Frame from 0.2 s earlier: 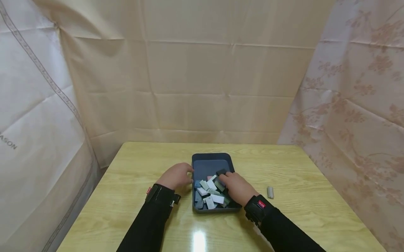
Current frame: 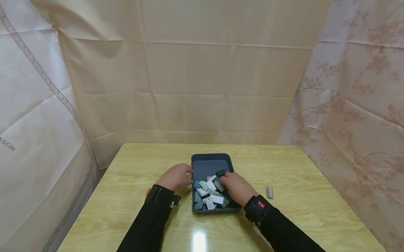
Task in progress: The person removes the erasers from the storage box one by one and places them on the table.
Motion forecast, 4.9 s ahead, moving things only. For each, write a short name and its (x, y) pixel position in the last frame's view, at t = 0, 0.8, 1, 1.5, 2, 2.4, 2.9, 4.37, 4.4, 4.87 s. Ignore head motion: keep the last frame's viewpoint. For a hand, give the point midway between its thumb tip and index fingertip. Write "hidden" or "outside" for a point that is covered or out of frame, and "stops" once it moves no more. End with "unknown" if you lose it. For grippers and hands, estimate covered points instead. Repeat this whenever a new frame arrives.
right hand: (224, 185) (256, 175) (275, 180) (283, 191) (246, 172) (219, 171) (217, 175) (267, 176) (266, 176) (228, 175)

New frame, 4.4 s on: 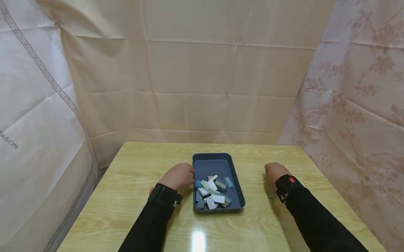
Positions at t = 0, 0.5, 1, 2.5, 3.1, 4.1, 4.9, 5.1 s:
olive green eraser: (220, 184) (220, 184) (220, 184) (220, 184) (220, 184) hidden (264, 177) (277, 182)
right hand: (267, 176) (229, 174) (222, 182) (252, 176) (221, 184) (218, 186) (263, 179) (275, 183)

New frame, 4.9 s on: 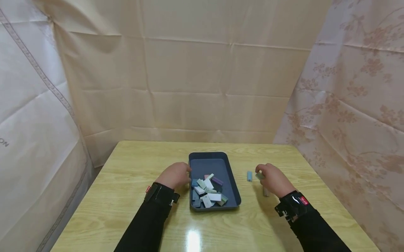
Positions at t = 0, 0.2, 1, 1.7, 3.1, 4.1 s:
olive green eraser: (259, 176) (272, 180) (273, 185) (275, 190) stops
purple eraser: (217, 181) (217, 181) (217, 181) (214, 178) (264, 170) hidden
right hand: (258, 177) (270, 181) (264, 178) (218, 184) (264, 171) (282, 177)

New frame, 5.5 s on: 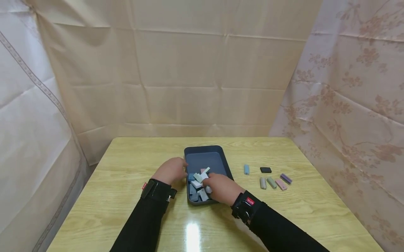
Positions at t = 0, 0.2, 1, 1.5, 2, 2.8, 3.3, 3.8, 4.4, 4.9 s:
white eraser: (208, 189) (218, 184) (264, 199) (267, 201) stops
blue and green eraser: hidden hidden (218, 188) (218, 188) (218, 188) (218, 187) (244, 178) (285, 191) (277, 196) (277, 196)
right hand: (209, 191) (217, 185) (260, 200) (245, 187) (216, 189) (218, 189) (244, 179) (282, 192) (274, 194) (239, 179)

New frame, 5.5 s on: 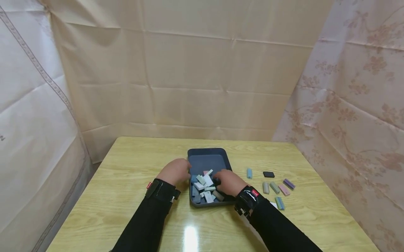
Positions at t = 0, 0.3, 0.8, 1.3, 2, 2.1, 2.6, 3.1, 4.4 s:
black eraser: (217, 182) (215, 181) (241, 171) (245, 185) hidden hidden hidden hidden (248, 187)
pale mint eraser: (210, 172) (210, 172) (210, 172) (210, 172) (210, 172) (210, 172) (207, 172) (212, 172) (254, 169)
right hand: (217, 184) (215, 184) (241, 174) (247, 186) (224, 174) (219, 173) (208, 173) (214, 172) (256, 165)

